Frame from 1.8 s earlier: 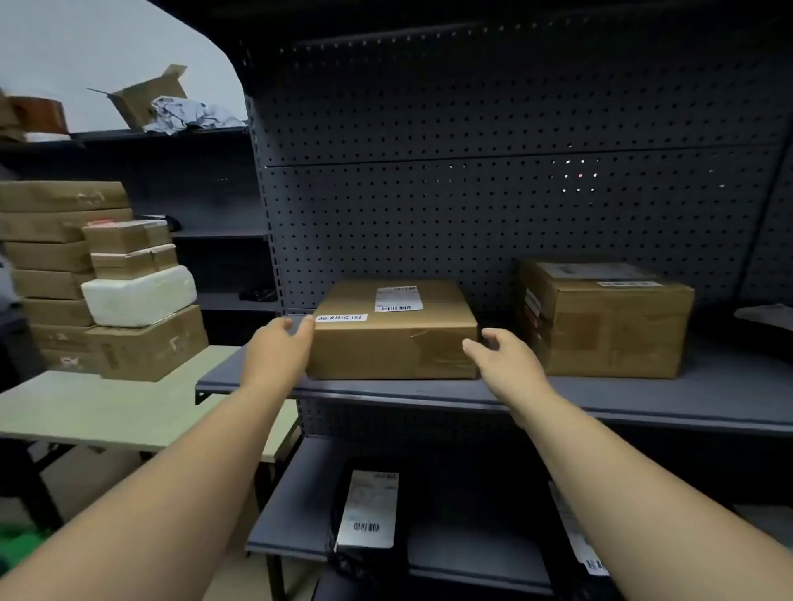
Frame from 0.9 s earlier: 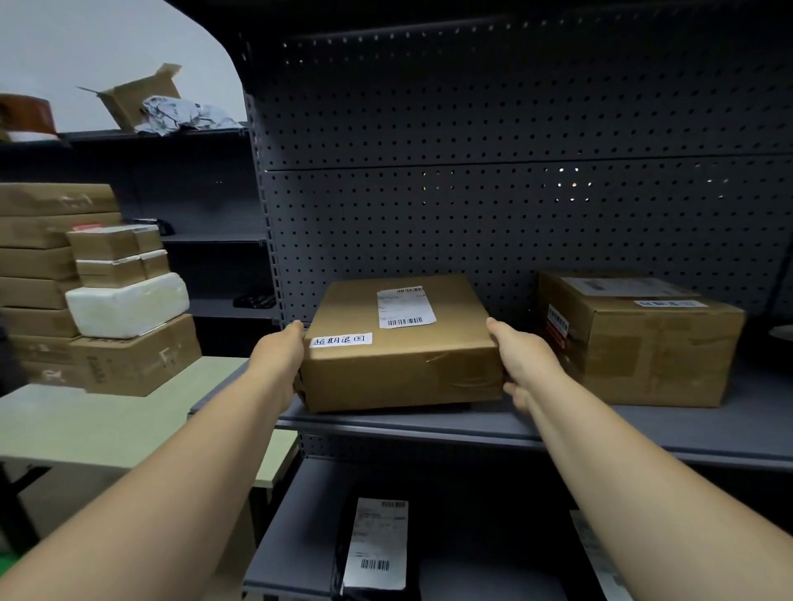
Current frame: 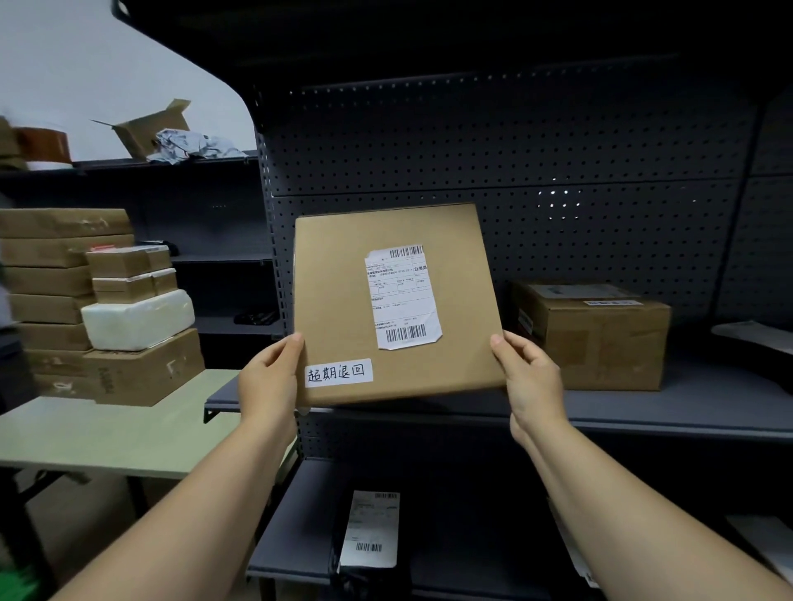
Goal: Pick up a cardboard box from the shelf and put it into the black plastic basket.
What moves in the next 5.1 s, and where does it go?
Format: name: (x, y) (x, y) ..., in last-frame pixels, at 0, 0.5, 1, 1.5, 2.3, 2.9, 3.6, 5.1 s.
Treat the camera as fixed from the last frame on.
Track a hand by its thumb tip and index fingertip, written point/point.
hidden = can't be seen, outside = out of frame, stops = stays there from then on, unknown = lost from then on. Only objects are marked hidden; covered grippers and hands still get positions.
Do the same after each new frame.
flat wide cardboard box: (396, 305) (513, 301) outside outside hidden hidden hidden hidden
left hand: (294, 331)/(298, 334) (394, 323)/(402, 328) (777, 363)/(780, 368) outside outside unknown
right hand: (492, 334)/(494, 331) (628, 344)/(633, 340) outside unknown

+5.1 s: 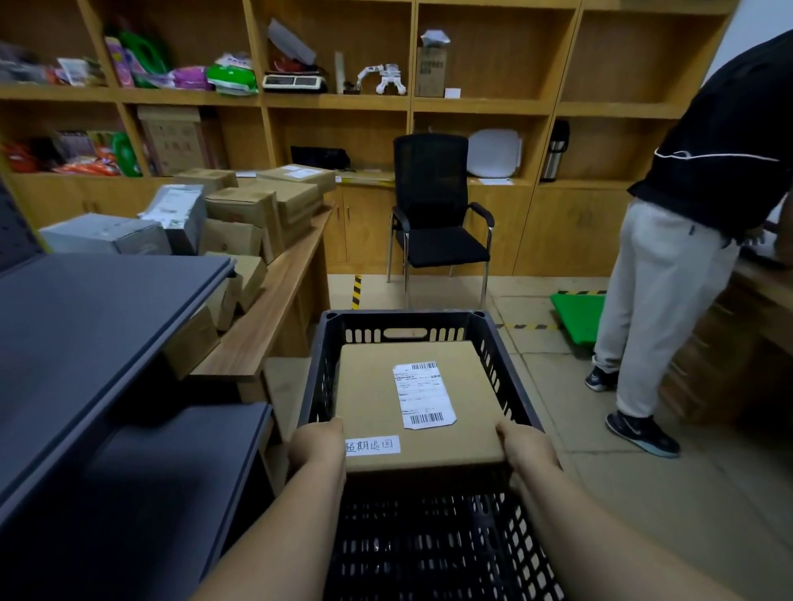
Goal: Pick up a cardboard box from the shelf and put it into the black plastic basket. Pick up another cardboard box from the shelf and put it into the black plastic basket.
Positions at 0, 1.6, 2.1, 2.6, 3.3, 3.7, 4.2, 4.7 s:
flat wide cardboard box: (415, 406) (411, 441) (408, 439) (405, 438) stops
left hand: (336, 421)/(338, 436) (341, 461)/(347, 478) unknown
right hand: (502, 426)/(500, 441) (479, 461)/(471, 467) unknown

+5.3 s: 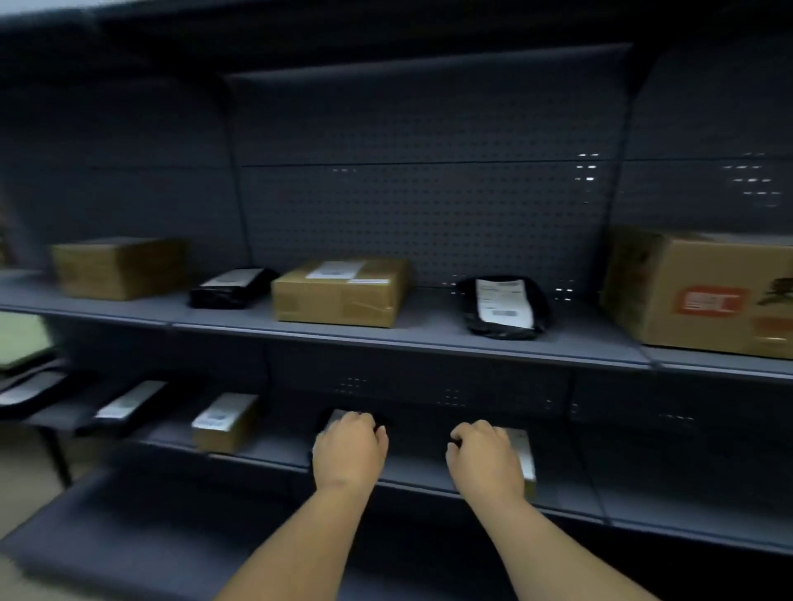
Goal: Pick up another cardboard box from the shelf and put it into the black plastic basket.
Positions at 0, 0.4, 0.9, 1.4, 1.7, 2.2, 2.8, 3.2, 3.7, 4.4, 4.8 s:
taped cardboard box with red print: (120, 268) (120, 268) (120, 268) (120, 268) (120, 268) (120, 268) (120, 268) (117, 261) (92, 251) (72, 245) (80, 246)
left hand: (381, 420)/(373, 437) (142, 430)/(137, 442) outside outside outside (48, 239)/(48, 250) (95, 235)/(108, 249) (93, 238)/(95, 246) (53, 241)/(59, 240) (32, 223)/(44, 219) (61, 195)/(73, 188)
right hand: (453, 433)/(452, 425) (246, 435)/(250, 427) (94, 428)/(101, 419) (30, 335)/(38, 329) (56, 296)/(63, 291) (132, 245)/(143, 244) (146, 241)/(143, 248) (140, 242)/(140, 250) (117, 246)/(120, 248) (104, 253)/(97, 250) (105, 258)/(108, 252)

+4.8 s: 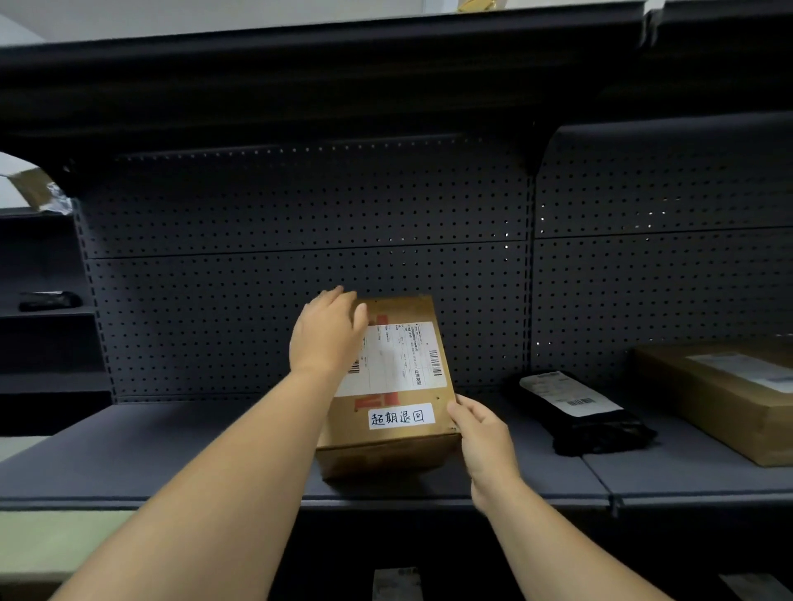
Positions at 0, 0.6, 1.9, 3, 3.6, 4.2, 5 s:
taped cardboard box with red print: (387, 384) (384, 386) (345, 377) (576, 398) outside hidden hidden
left hand: (357, 301)/(350, 287) (369, 283)/(359, 302) (242, 362)/(250, 359) (456, 353)/(460, 359) outside unknown
right hand: (447, 403)/(441, 391) (452, 404)/(445, 415) (433, 357)/(428, 343) (741, 405)/(727, 380) unknown

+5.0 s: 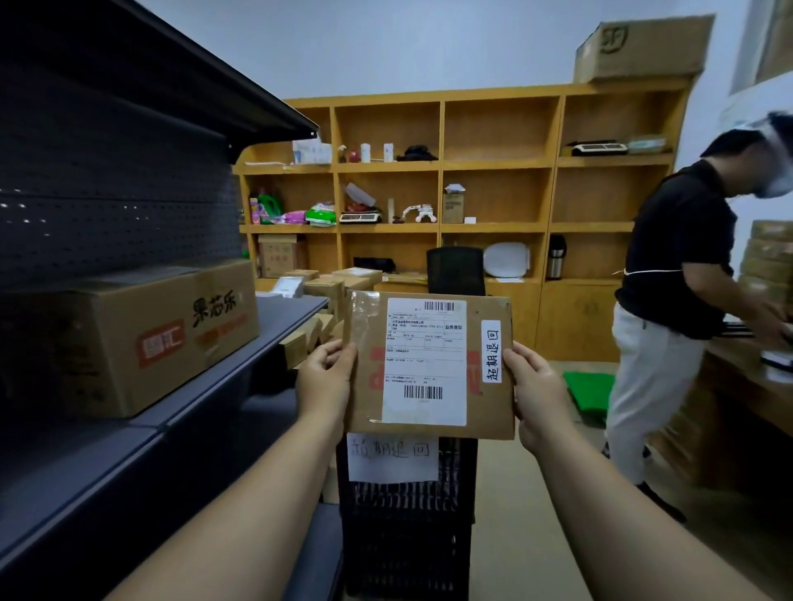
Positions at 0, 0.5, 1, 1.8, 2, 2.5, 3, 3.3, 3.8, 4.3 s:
taped cardboard box with red print: (429, 364) (427, 321) (417, 328) (407, 394) (406, 408) (407, 428) (409, 437) (407, 440) (407, 438) (408, 425)
left hand: (350, 340)/(347, 339) (372, 310)/(369, 311) (373, 321)/(374, 325) (369, 393)/(372, 397) (370, 407)/(373, 411) (373, 423)/(364, 433) (374, 430)/(370, 438) (371, 435)/(370, 443) (373, 431)/(370, 440) (373, 383)/(372, 387)
right hand: (503, 347)/(506, 337) (476, 314)/(477, 310) (451, 325)/(448, 327) (441, 395)/(433, 399) (439, 410)/(434, 416) (438, 429)/(434, 432) (444, 437)/(441, 445) (440, 440)/(437, 444) (443, 436)/(440, 441) (435, 387)/(431, 390)

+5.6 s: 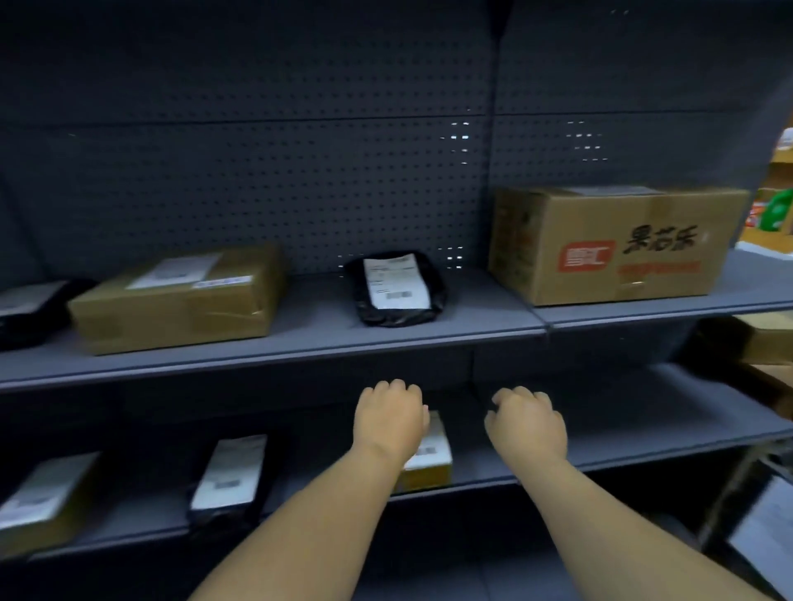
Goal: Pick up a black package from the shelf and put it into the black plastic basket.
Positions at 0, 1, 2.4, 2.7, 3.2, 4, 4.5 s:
black plastic package with white label: (33, 311) (33, 311) (33, 311) (38, 317) (48, 318) outside outside
left hand: (424, 398)/(408, 399) outside outside outside outside/(11, 310) outside outside
right hand: (493, 402)/(495, 396) (50, 478)/(67, 460) (18, 295)/(37, 288) (42, 286)/(61, 297) (43, 292)/(58, 301) outside/(15, 266) outside

